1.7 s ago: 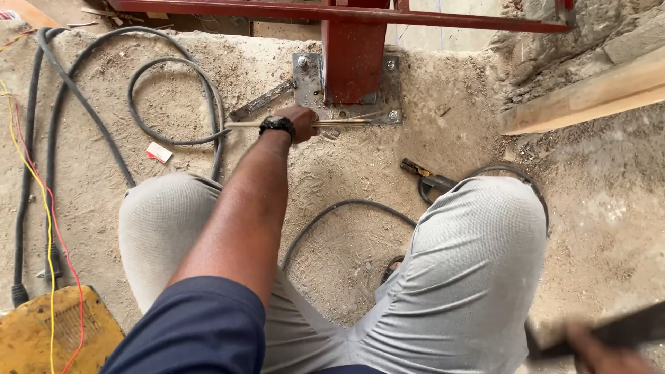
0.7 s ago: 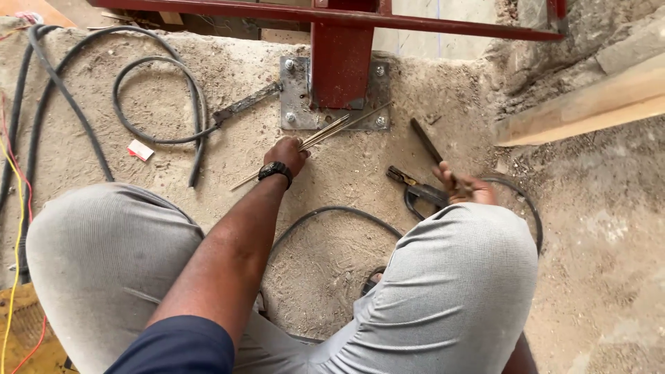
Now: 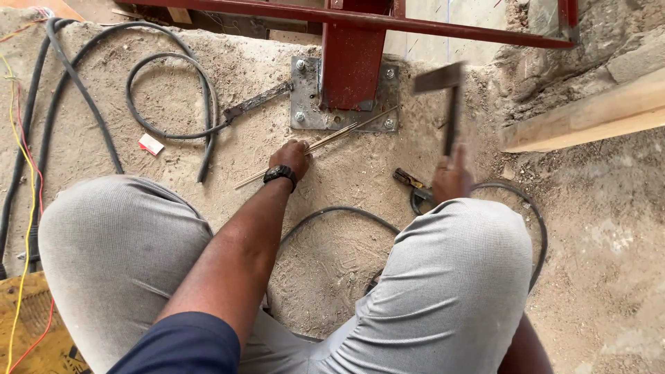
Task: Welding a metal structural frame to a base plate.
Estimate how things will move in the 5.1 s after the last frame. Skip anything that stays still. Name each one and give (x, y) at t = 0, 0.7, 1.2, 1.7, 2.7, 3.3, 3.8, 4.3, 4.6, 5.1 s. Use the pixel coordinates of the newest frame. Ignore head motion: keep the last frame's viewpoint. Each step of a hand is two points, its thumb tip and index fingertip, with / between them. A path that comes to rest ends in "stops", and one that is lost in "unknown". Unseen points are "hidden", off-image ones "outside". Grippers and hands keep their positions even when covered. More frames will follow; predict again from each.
metal L-shaped try square: (453, 102) (435, 99) (428, 103) (425, 106) (437, 92) (423, 104) (430, 102) (434, 100) (431, 99) (439, 101)
bundle of welding rods: (311, 148) (313, 148) (318, 144) (317, 145) (322, 146) (328, 146) stops
left hand: (303, 155)/(306, 151) (312, 156)/(310, 150) (318, 156)/(314, 150) (320, 154)/(314, 150) (323, 153)/(318, 150) (326, 152)/(324, 150) (329, 150)/(325, 149) stops
right hand: (449, 158)/(466, 135) (444, 151)/(455, 130) (439, 152)/(449, 133) (436, 156)/(448, 133) (438, 151)/(451, 127) (434, 155)/(444, 131) (441, 154)/(454, 130) (435, 156)/(448, 132) (440, 153)/(453, 129) (441, 159)/(454, 136)

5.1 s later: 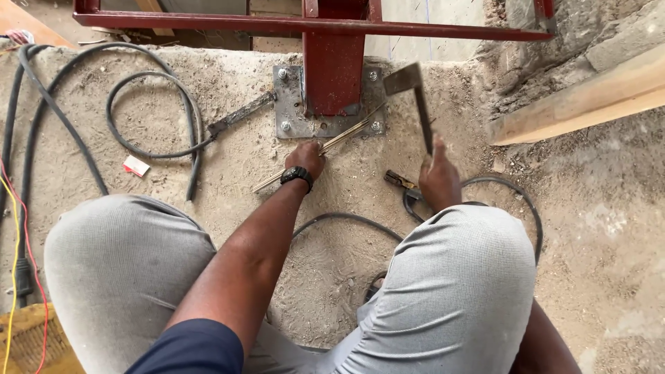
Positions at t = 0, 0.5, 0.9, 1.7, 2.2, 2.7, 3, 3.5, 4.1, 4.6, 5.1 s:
metal L-shaped try square: (420, 99) (413, 102) (403, 111) (400, 113) (401, 109) (403, 103) (402, 100) (399, 103) (402, 106) (404, 104) (406, 102)
right hand: (427, 156)/(438, 132) (422, 162)/(431, 137) (418, 164)/(426, 139) (419, 162)/(428, 140) (418, 165)/(425, 137) (420, 157)/(428, 132) (417, 155)/(425, 131) (414, 160)/(423, 136) (415, 163)/(424, 139) (417, 157)/(427, 133) (421, 154)/(433, 131)

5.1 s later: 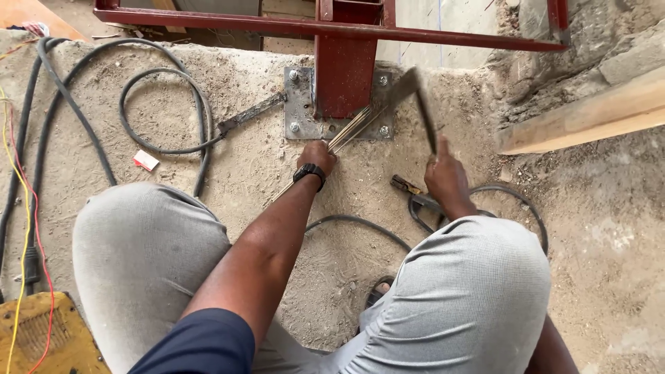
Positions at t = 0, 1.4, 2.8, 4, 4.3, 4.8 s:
metal L-shaped try square: (421, 101) (437, 110) (422, 117) (427, 111) (431, 113) (479, 124)
bundle of welding rods: (328, 151) (321, 185) (332, 195) stops
left hand: (334, 156)/(329, 156) (343, 168)/(326, 172) (343, 147)/(340, 150) (342, 151)/(339, 153) (342, 154)/(336, 154) (382, 73)/(377, 83)
right hand: (434, 153)/(446, 131) (438, 163)/(450, 142) (434, 170)/(447, 141) (437, 167)/(450, 137) (444, 169)/(456, 139) (499, 184)/(506, 149)

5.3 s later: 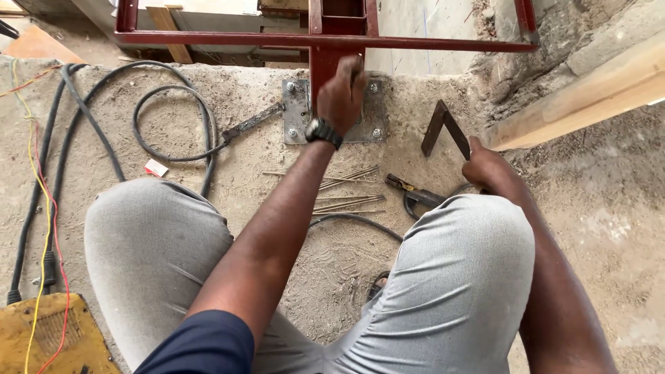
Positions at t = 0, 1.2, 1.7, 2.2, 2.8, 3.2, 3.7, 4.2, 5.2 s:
metal L-shaped try square: (450, 123) (436, 127) (408, 113) (409, 108) (406, 119) (415, 111) (407, 113) (413, 116) (415, 116)
left hand: (360, 70)/(359, 65) (335, 157)/(328, 158) (337, 159)/(329, 163) (339, 157)/(330, 162) (340, 155)/(330, 157) (341, 155)/(331, 159) (345, 154)/(336, 160) (347, 155)/(339, 160) (342, 156)/(337, 156)
right hand: (476, 174)/(479, 137) (447, 175)/(456, 150) (418, 162)/(424, 132) (420, 158)/(430, 128) (418, 167)/(426, 137) (419, 163)/(428, 135) (416, 164)/(425, 136) (423, 167)/(435, 139) (420, 172)/(431, 141)

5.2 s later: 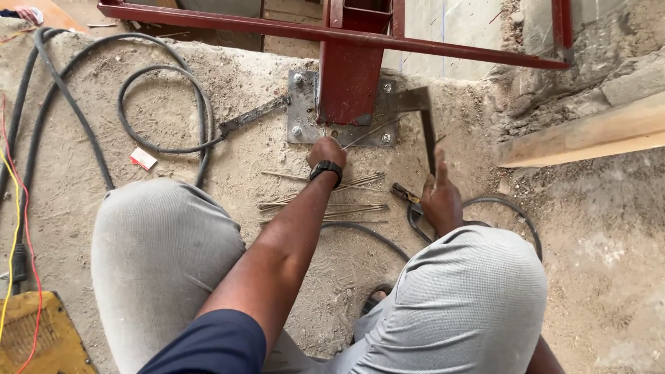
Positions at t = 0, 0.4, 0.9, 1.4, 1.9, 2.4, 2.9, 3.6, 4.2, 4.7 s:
metal L-shaped try square: (426, 117) (411, 123) (410, 128) (415, 129) (419, 125) (410, 129) (414, 122) (438, 109) (432, 112) (433, 132)
single thin welding rod: (365, 135) (361, 140) (361, 141) (363, 139) (364, 142) (361, 145) (363, 142) (360, 138) (351, 140) (349, 141)
left hand: (341, 151)/(335, 150) (344, 152)/(338, 153) (341, 150)/(336, 152) (342, 149)/(340, 150) (340, 150)/(341, 149) (342, 154)/(342, 152) (343, 157)/(339, 153) (330, 156)/(329, 154) (323, 159)/(323, 157) (330, 158)/(322, 156)
right hand: (427, 177)/(441, 146) (422, 183)/(432, 152) (423, 184)/(434, 155) (419, 188)/(433, 160) (420, 188)/(434, 159) (418, 191)/(430, 160) (426, 180)/(438, 148) (430, 170)/(450, 140) (427, 172)/(443, 140) (430, 179)/(450, 146)

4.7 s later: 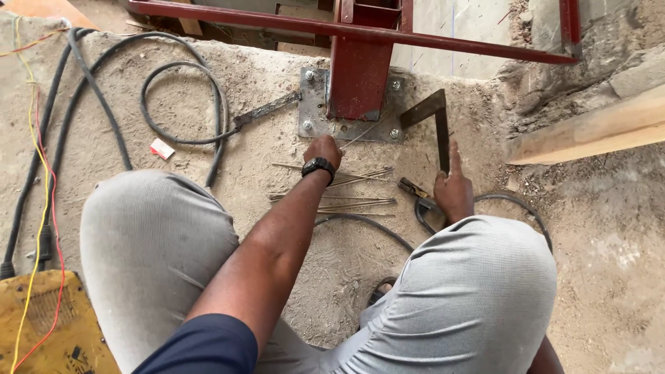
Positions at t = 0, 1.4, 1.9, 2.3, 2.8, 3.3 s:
metal L-shaped try square: (441, 118) (463, 152) (443, 141) stops
single thin welding rod: (359, 135) (352, 120) (194, 103) (180, 141) (164, 187) (182, 181)
left hand: (340, 152)/(333, 150) (327, 145)/(327, 145) (135, 114)/(129, 113) unknown
right hand: (440, 173)/(460, 140) (471, 185)/(485, 181) (366, 112)/(356, 91) (371, 116)/(353, 100) (361, 129)/(353, 106) (328, 161)/(314, 159)

